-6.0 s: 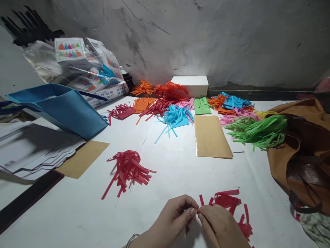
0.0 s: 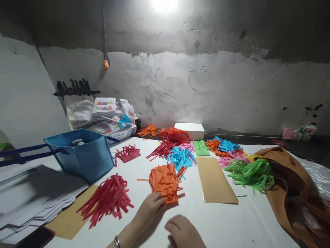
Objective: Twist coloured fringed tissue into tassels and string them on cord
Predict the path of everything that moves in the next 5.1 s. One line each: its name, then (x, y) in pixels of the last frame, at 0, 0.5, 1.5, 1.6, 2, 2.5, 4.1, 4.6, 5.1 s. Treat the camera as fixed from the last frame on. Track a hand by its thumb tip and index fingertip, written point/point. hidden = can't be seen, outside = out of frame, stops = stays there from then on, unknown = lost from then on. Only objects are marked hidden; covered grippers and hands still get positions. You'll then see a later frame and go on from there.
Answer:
stack of orange fringed tissue: (165, 183) (168, 185) (171, 185) (172, 185) (171, 184) (171, 184) (167, 170) (149, 145) (152, 160)
orange fringed tissue sheet: hidden hidden hidden hidden hidden hidden (191, 199) (195, 208) (200, 219)
left hand: (164, 201)/(165, 202) (149, 201)/(153, 202) (159, 209)/(162, 212) (158, 209)/(162, 212) (157, 208)/(161, 212) (168, 210)/(171, 209) (159, 160)/(158, 159) (146, 143)/(144, 141) outside/(204, 239)

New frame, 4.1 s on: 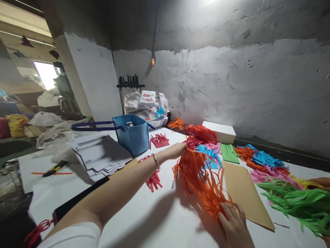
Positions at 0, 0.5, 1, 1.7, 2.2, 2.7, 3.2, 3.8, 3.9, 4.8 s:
stack of orange fringed tissue: (192, 164) (178, 137) (178, 151) stops
orange fringed tissue sheet: (214, 200) (219, 210) (226, 224) outside outside outside outside outside outside outside
left hand: (188, 153)/(187, 152) (177, 135)/(175, 132) outside/(228, 245) outside outside outside (176, 223)/(195, 209) outside outside outside

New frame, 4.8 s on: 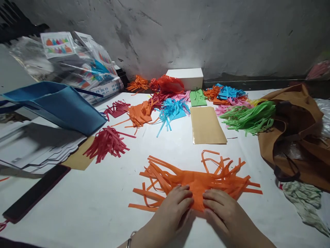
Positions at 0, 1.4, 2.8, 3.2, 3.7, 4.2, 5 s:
orange fringed tissue sheet: (196, 189) (195, 184) (193, 181) (190, 181) stops
left hand: (188, 207)/(196, 205) (180, 187)/(185, 192) (181, 181)/(180, 188) (182, 178)/(180, 184) (182, 189)/(189, 188) (181, 181)/(182, 187) (181, 185)/(185, 188)
right hand: (209, 207)/(201, 205) (208, 191)/(204, 197) (206, 181)/(205, 188) (204, 181)/(198, 184) (199, 185)/(199, 194) (206, 184)/(202, 191) (197, 181)/(196, 189)

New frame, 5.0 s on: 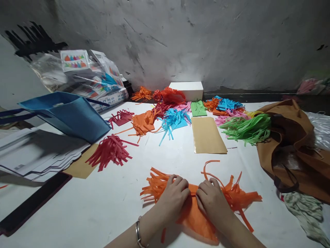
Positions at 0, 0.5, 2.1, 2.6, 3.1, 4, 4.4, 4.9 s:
orange fringed tissue sheet: (193, 193) (197, 194) (305, 162) (275, 190) (270, 181) (268, 184) (271, 186) (240, 208)
orange fringed tissue sheet: (197, 220) (197, 220) hidden (188, 180) stops
right hand: (199, 191)/(199, 200) (206, 193)/(204, 202) outside (298, 199)/(275, 195) (275, 182)/(272, 175) (287, 188)/(266, 184) (291, 183)/(283, 181) (244, 210)/(238, 210)

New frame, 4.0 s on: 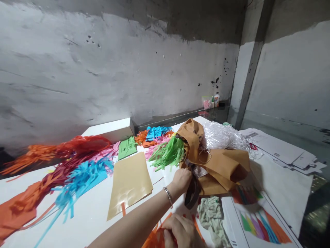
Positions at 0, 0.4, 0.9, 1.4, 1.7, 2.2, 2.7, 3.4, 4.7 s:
orange fringed tissue sheet: (164, 233) (164, 236) outside outside outside outside outside outside outside
left hand: (196, 177)/(194, 175) (171, 183)/(171, 186) outside outside outside outside outside outside outside
right hand: (168, 234)/(162, 234) (177, 218)/(171, 221) outside outside outside outside outside (181, 242)/(172, 230) outside

